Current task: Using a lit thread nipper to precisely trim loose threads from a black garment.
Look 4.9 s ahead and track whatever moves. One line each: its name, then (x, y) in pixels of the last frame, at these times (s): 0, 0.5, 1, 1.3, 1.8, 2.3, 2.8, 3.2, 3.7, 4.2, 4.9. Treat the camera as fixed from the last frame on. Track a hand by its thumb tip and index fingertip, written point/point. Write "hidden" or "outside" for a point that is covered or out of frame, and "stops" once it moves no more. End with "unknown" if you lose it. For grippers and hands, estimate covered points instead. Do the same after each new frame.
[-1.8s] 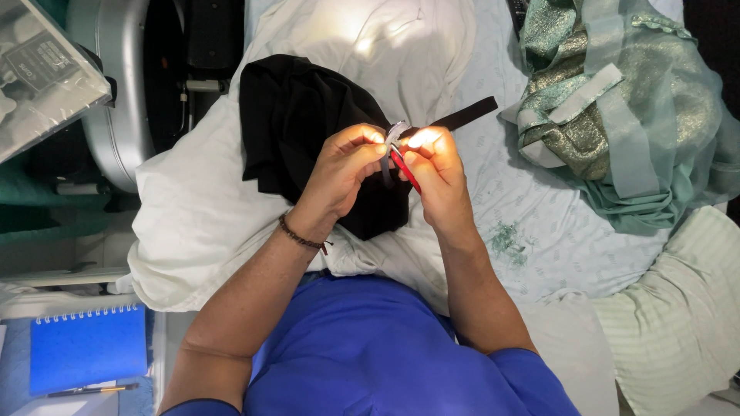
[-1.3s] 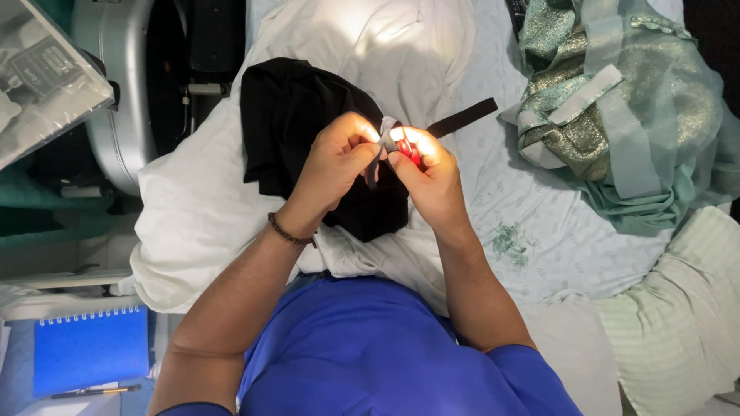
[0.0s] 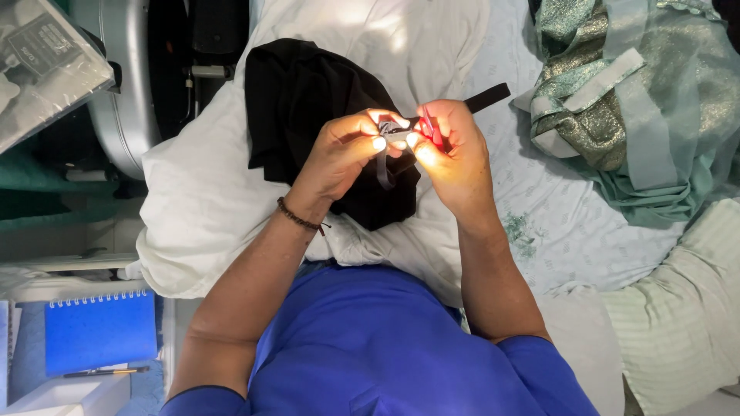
red thread nipper: (431, 128) (440, 137) (418, 161) (421, 160) (420, 159) (413, 154) (428, 152) (421, 154) (419, 152) (436, 139) (439, 158)
left hand: (386, 145)/(377, 149) (386, 146)/(378, 146) (390, 148)/(380, 148) (398, 144)/(386, 145) (397, 144)/(387, 145) (400, 149)/(385, 151) (394, 144)/(381, 149) (398, 141)/(384, 147) (389, 144)/(378, 149) (389, 143)/(376, 147) (396, 149)/(381, 152)
right hand: (414, 139)/(419, 115) (423, 142)/(432, 124) (400, 167)/(405, 149) (398, 161)/(405, 146) (402, 158)/(408, 147) (416, 146)/(413, 138) (411, 134)/(409, 127) (403, 136)/(404, 135) (401, 138)/(399, 129) (417, 145)/(419, 120) (412, 156)/(415, 138)

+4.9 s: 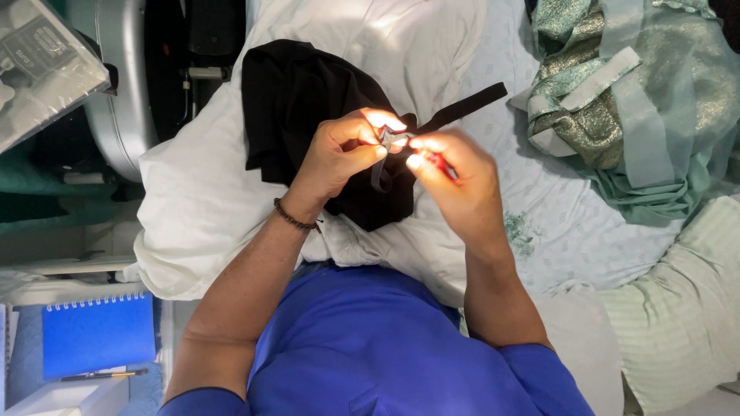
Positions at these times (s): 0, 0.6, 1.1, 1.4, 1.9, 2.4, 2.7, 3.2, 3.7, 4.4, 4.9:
red thread nipper: (435, 161) (411, 158) (411, 157) (413, 157) (428, 149) (434, 143) (425, 155) (426, 154) (415, 149) (430, 142) (427, 141)
left hand: (392, 152)/(377, 155) (393, 155)/(378, 159) (394, 156)/(381, 160) (392, 156)/(380, 160) (387, 153)/(373, 157) (387, 148)/(384, 144) (388, 146)/(383, 147) (382, 147)/(384, 146) (376, 146)/(376, 127) (381, 159)/(373, 165) (386, 160)/(378, 155)
right hand: (407, 159)/(410, 140) (397, 166)/(414, 154) (396, 166)/(415, 153) (402, 163)/(416, 143) (404, 147)/(405, 135) (413, 148)/(414, 125) (404, 158)/(405, 131) (410, 160)/(413, 128) (399, 157)/(404, 127) (414, 149)/(420, 117) (413, 146)/(423, 130)

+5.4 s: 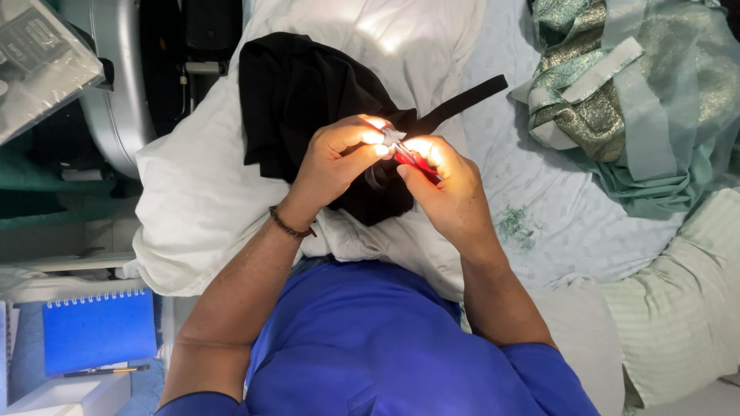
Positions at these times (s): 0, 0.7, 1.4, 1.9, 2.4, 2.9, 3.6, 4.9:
red thread nipper: (413, 159) (415, 159) (411, 167) (428, 149) (413, 145) (422, 141) (410, 161) (411, 161)
left hand: (390, 150)/(384, 146) (391, 150)/(386, 149) (393, 151)/(387, 151) (392, 149)/(386, 154) (377, 141)/(370, 142) (382, 146)/(372, 147) (389, 148)/(378, 146) (389, 149)/(382, 146)
right hand: (401, 165)/(405, 147) (401, 166)/(403, 151) (414, 150)/(407, 145) (399, 151)/(408, 121) (392, 150)/(395, 144) (399, 142)/(403, 142) (393, 166)/(397, 154) (396, 165)/(398, 156)

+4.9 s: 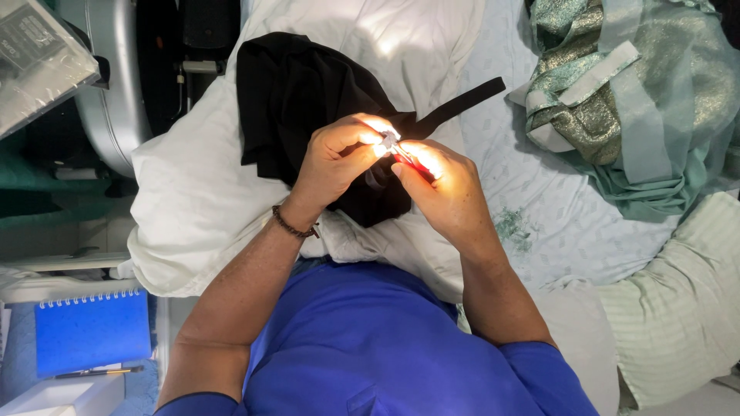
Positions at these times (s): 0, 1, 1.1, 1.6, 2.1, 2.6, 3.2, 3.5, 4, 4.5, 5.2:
left hand: (388, 148)/(382, 146) (388, 149)/(382, 146) (388, 148)/(381, 146) (386, 149)/(381, 149) (383, 146)/(384, 156) (382, 148)/(384, 158) (380, 146)/(378, 162) (383, 147)/(381, 163) (380, 149)/(372, 152) (375, 144)/(373, 150) (380, 153)/(373, 157)
right hand: (395, 165)/(398, 156) (394, 165)/(398, 153) (395, 164)/(397, 153) (396, 166)/(398, 161) (391, 164)/(394, 157) (388, 163)/(395, 159) (408, 154)/(396, 154) (403, 154)/(391, 150) (389, 154)/(392, 139) (398, 147)/(402, 153) (404, 149)/(404, 152)

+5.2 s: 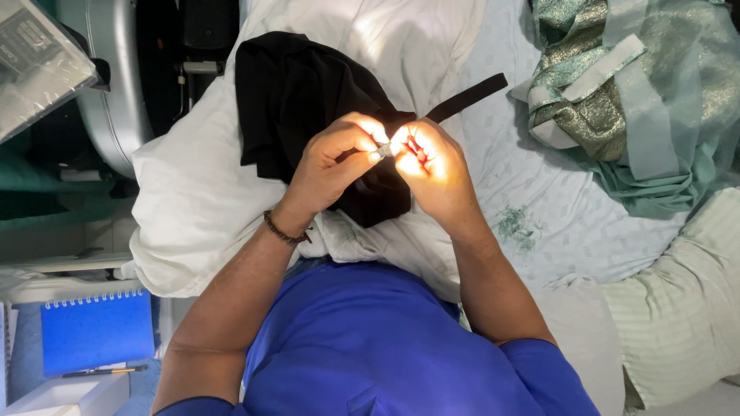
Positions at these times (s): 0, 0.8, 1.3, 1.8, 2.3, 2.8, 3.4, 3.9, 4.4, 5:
red thread nipper: (416, 149) (428, 162) (413, 168) (411, 168) (410, 167) (404, 164) (404, 162) (402, 161) (424, 162) (416, 159)
right hand: (403, 149)/(402, 152) (406, 162)/(402, 140) (401, 167)/(395, 156) (408, 168)/(400, 161) (411, 168)/(398, 160) (396, 165)/(388, 154) (396, 167)/(386, 157) (406, 156)/(392, 156) (392, 154)/(393, 137) (400, 147)/(394, 145)

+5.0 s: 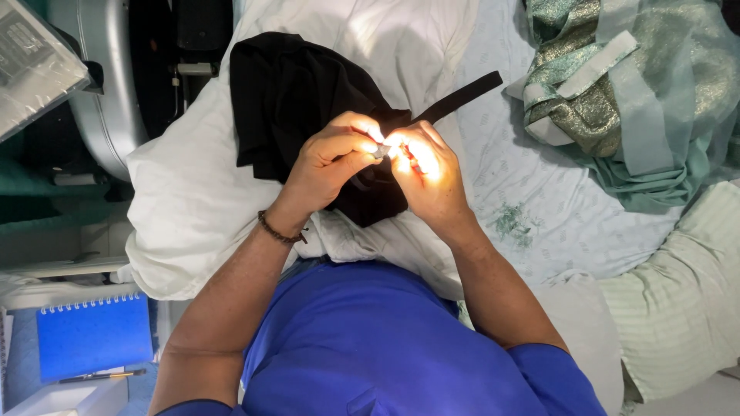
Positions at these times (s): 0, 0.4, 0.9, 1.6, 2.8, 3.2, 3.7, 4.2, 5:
red thread nipper: (412, 157) (419, 152) (419, 162) (413, 149) (408, 172) stops
right hand: (396, 145)/(389, 144) (395, 148)/(396, 139) (403, 147)/(403, 153) (392, 152)/(394, 153) (404, 176)/(388, 160) (403, 177)/(390, 163) (403, 178)/(386, 157) (399, 177)/(385, 158) (397, 177)/(385, 160)

